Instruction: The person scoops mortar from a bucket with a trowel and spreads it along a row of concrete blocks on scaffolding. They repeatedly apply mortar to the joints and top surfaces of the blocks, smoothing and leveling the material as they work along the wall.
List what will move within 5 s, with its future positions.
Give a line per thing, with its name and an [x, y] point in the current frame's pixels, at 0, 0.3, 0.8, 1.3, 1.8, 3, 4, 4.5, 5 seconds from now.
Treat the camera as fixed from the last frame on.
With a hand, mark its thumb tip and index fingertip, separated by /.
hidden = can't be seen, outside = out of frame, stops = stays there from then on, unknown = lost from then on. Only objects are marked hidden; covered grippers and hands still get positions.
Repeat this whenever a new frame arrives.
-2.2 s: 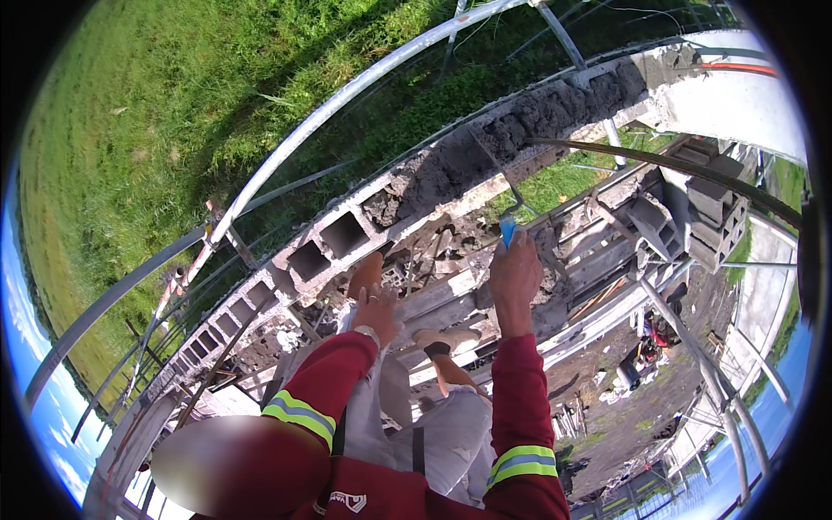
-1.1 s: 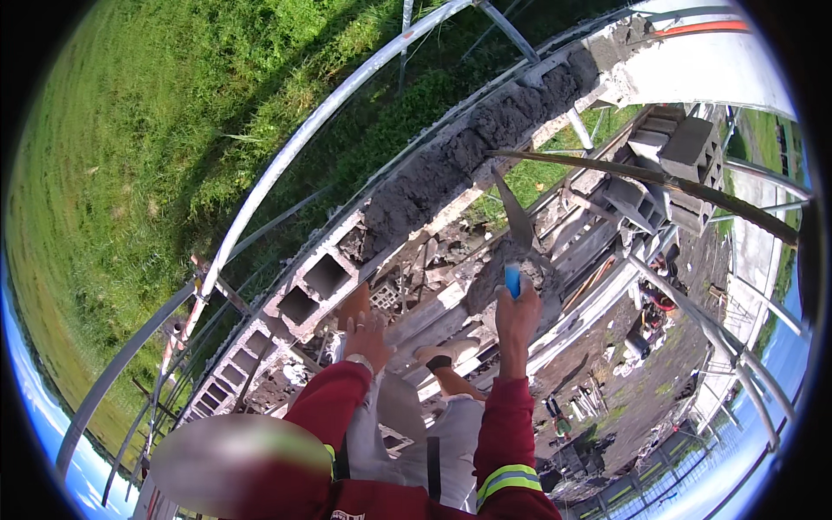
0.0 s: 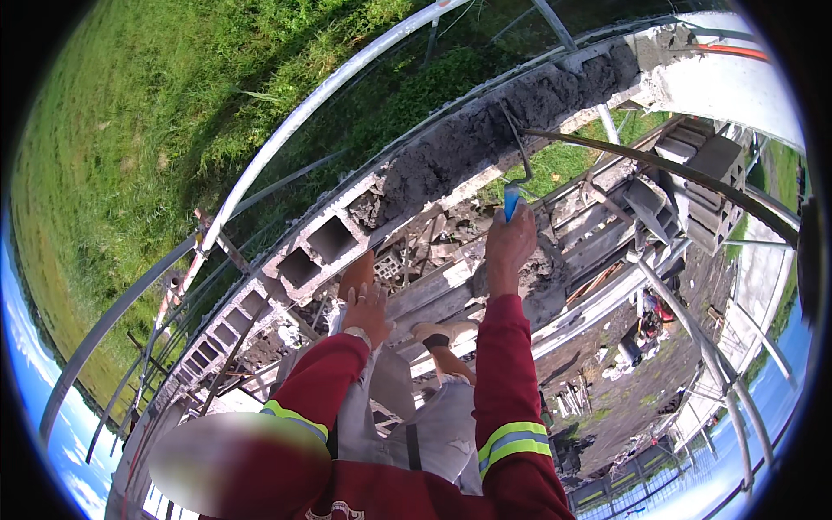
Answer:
metal trowel with blue handle: [525, 169] [490, 183] [430, 203] [412, 235] [374, 253] [572, 288] [515, 297] [541, 365] [423, 262]
right hand: [504, 210]/[518, 204] [498, 234]/[509, 225] [468, 247]/[472, 229] [389, 287]/[410, 277] [379, 304]/[395, 292] [554, 305]/[559, 305] [498, 312]/[501, 316] [532, 392]/[533, 392] [458, 292]/[458, 272]

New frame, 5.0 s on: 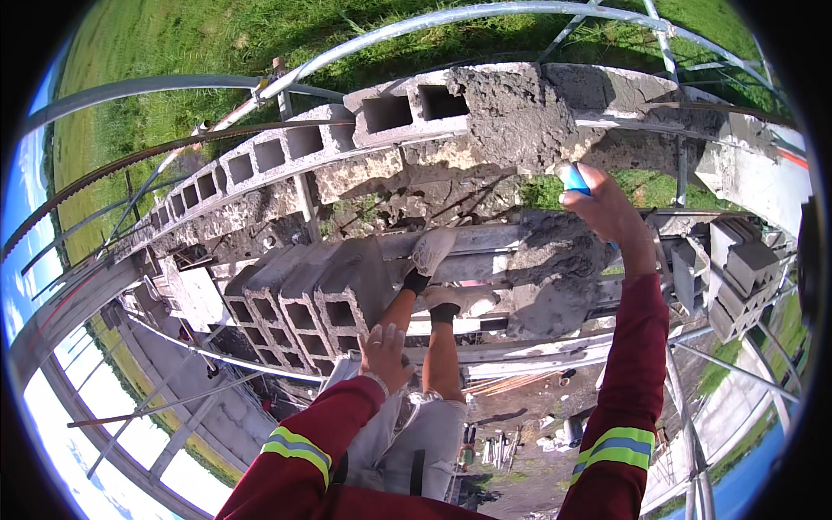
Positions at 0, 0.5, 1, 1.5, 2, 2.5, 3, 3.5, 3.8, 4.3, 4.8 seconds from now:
metal trowel with blue handle: [543, 149] [571, 190] [507, 275] [556, 296] [595, 314] [503, 87] [430, 120] [397, 148] [548, 270] [573, 286] [556, 271]
left hand: [412, 366]/[399, 330] [417, 361]/[403, 321] [419, 345]/[419, 290] [420, 345]/[416, 293] [425, 342]/[408, 300] [418, 350]/[394, 312] [437, 358]/[410, 327] [392, 339]/[378, 305] [410, 329]/[395, 281] [428, 327]/[432, 272] [433, 329]/[441, 273]
right hand: [567, 195]/[570, 179] [546, 239]/[557, 234] [488, 263]/[485, 267] [533, 300]/[532, 305] [586, 357]/[584, 356] [532, 144]/[539, 128] [451, 184]/[461, 160] [369, 205]/[392, 195] [525, 293]/[535, 294] [558, 299]/[562, 301] [533, 281]/[533, 285]

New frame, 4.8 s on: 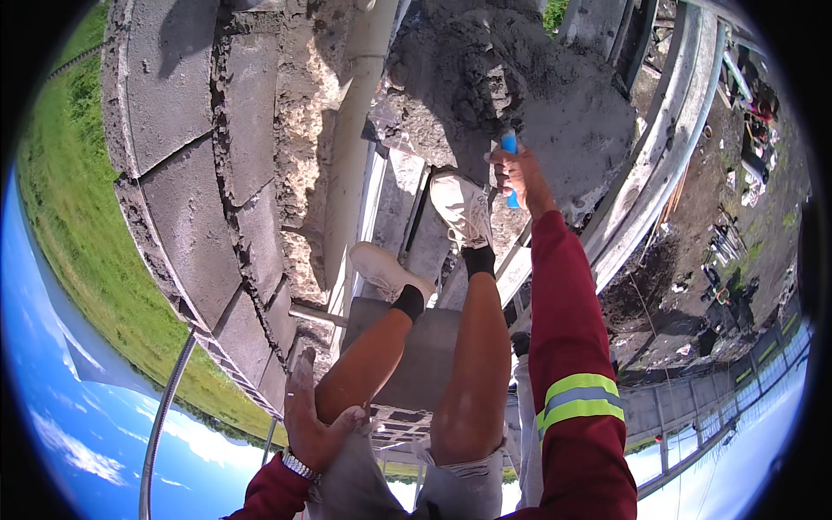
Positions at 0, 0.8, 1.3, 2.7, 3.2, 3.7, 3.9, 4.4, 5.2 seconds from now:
metal trowel with blue handle: [502, 110] [189, 411] [168, 274] [537, 137] [473, 126] [555, 214] [315, 426] [160, 302] [542, 234]
left hand: [360, 413]/[307, 362] [398, 406]/[354, 374] [405, 410]/[368, 385] [439, 351]/[414, 308] [430, 349]/[403, 302] [371, 423]/[325, 385] [398, 441]/[353, 402] [395, 426]/[354, 389] [236, 410]/[222, 387]
right hand: [495, 158]/[503, 161] outside/[299, 502] [219, 327]/[205, 294] [524, 177]/[539, 164] [465, 165]/[474, 168] [550, 308]/[558, 301] [377, 490]/[393, 480] [174, 299]/[167, 287] [514, 258]/[517, 265]

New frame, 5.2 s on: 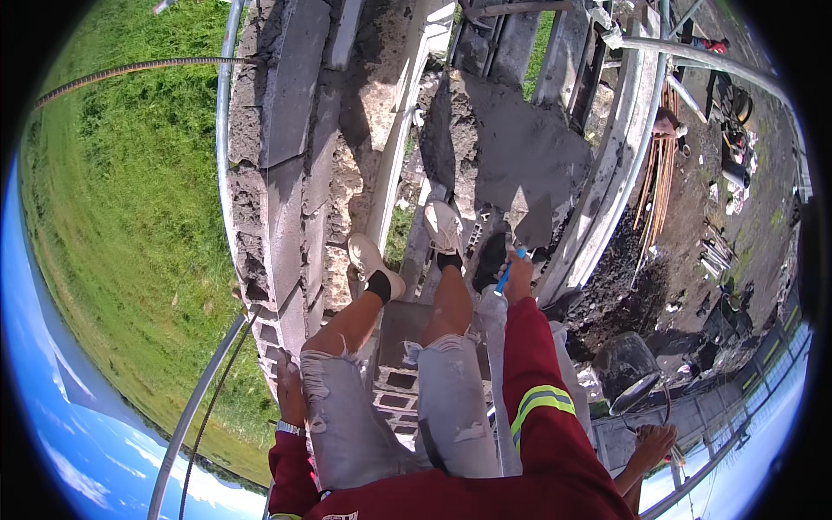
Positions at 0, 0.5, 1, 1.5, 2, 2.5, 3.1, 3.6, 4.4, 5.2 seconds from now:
metal trowel with blue handle: [528, 230] [451, 156] [486, 186] [245, 271] [294, 272] [267, 290] [270, 305] [279, 254] [509, 202] [555, 217]
left hand: [302, 370]/[287, 354] [353, 339]/[319, 316] [365, 331]/[335, 315] [368, 331]/[340, 322] [361, 334]/[338, 321] [366, 330]/[341, 320] [361, 331]/[336, 312] [353, 338]/[326, 315] [342, 324]/[319, 291] [360, 340]/[325, 322]
right hand: [511, 247]/[513, 253] [439, 176]/[441, 181] [491, 239]/[497, 239] [276, 270]/[272, 258] [316, 312]/[321, 291] [294, 311]/[287, 295] [294, 331]/[299, 315] [301, 303]/[307, 286] [503, 218]/[507, 222] [547, 266]/[554, 262]

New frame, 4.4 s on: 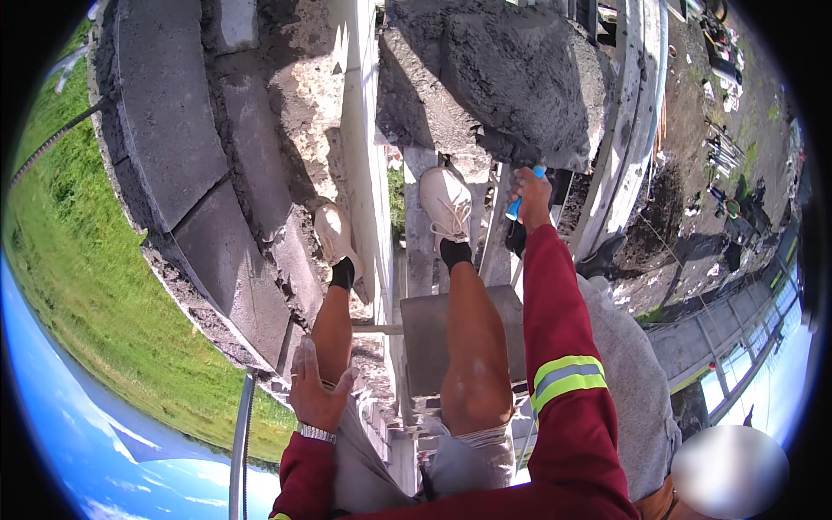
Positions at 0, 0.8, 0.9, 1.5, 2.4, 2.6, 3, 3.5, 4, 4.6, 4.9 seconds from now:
metal trowel with blue handle: [524, 149] [644, 198] [635, 204] [228, 349] [247, 362] [241, 331] [255, 354] [233, 362] [242, 371] [272, 364] [321, 220]
left hand: [350, 375]/[309, 343] [378, 387]/[331, 369] [380, 385]/[333, 369] [428, 433]/[428, 425] [510, 416]/[497, 408] [512, 417]/[498, 409] [513, 415]/[500, 406] [522, 403]/[509, 393] [498, 420]/[487, 408] [451, 450]/[444, 436] [398, 460]/[399, 445]
right hand: [522, 172]/[528, 177] [632, 278]/[641, 269] [638, 290]/[645, 275] [220, 346]/[216, 319] [266, 362]/[260, 356] [287, 348]/[274, 331] [294, 364]/[281, 352] [239, 362]/[236, 353] [269, 378]/[260, 371] [318, 379]/[315, 365] [396, 293]/[404, 252]

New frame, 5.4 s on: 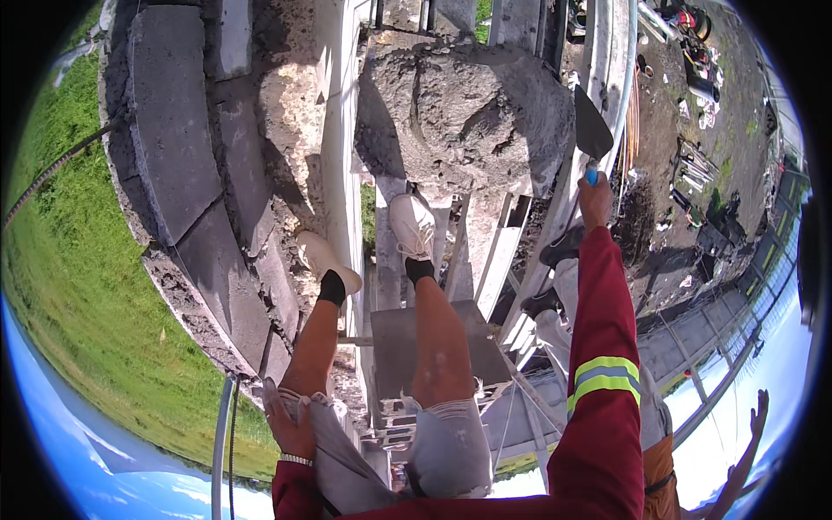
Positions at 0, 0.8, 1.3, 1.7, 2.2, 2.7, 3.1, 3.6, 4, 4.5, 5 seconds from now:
metal trowel with blue handle: [594, 142] [513, 182] [564, 269] [328, 429] [256, 411] [275, 398] [553, 190] [462, 178] [509, 178] [529, 373] [278, 424]
left hand: [306, 402]/[269, 382] [297, 417]/[263, 398] [376, 432]/[338, 417] [409, 404]/[375, 388] [406, 410]/[391, 402] [410, 407]/[382, 403] [404, 403]/[358, 389] [374, 411]/[330, 391] [386, 410]/[339, 391] [412, 401]/[372, 389] [423, 394]/[396, 393]
right hand: [583, 180]/[591, 178] [508, 223]/[511, 227] [595, 337]/[608, 329] [384, 453]/[387, 449] [261, 414]/[254, 400] [310, 405]/[293, 394] [519, 234]/[528, 234] [458, 190]/[465, 193] [499, 215]/[505, 218] [572, 408]/[586, 400] [291, 427]/[294, 420]

